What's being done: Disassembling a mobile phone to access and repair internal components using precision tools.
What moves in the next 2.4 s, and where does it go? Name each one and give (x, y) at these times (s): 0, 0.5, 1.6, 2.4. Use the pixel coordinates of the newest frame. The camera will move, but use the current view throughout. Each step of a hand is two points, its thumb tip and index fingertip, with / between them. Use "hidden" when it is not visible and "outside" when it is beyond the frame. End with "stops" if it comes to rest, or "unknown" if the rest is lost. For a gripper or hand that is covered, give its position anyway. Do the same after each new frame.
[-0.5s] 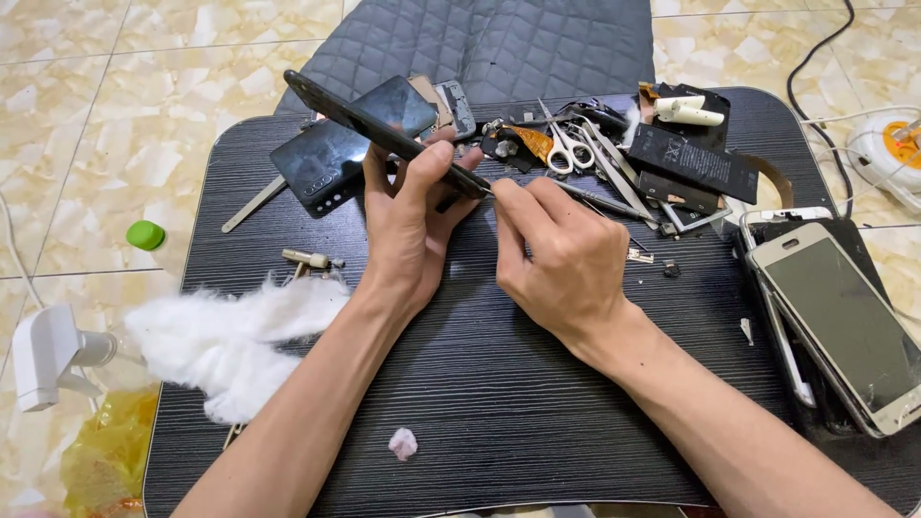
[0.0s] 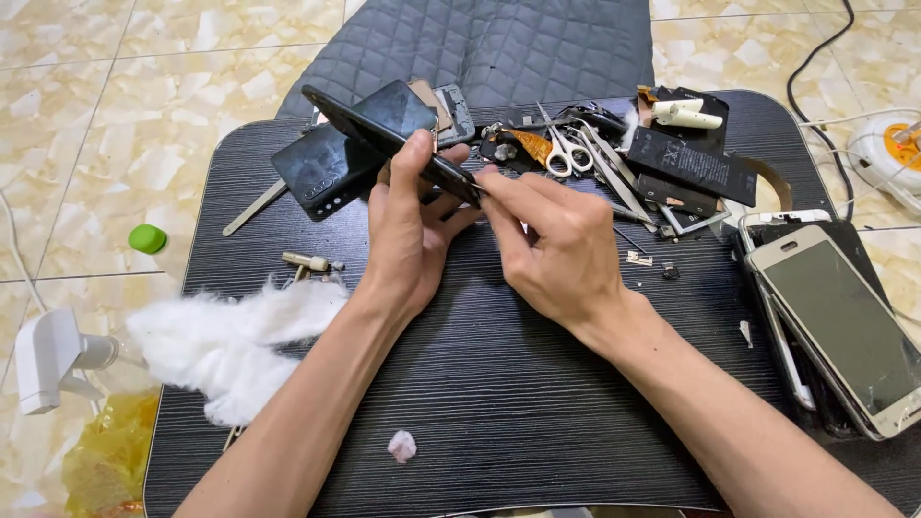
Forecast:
small metal pry tool with red handle: (481, 190) (490, 185) (469, 201) (459, 224)
left hand: (418, 136)/(417, 151) (437, 131)/(402, 157) (370, 128)/(420, 101) (306, 146)/(417, 121)
right hand: (490, 189)/(471, 190) (504, 189)/(482, 182) (477, 209)/(447, 199) (455, 233)/(453, 258)

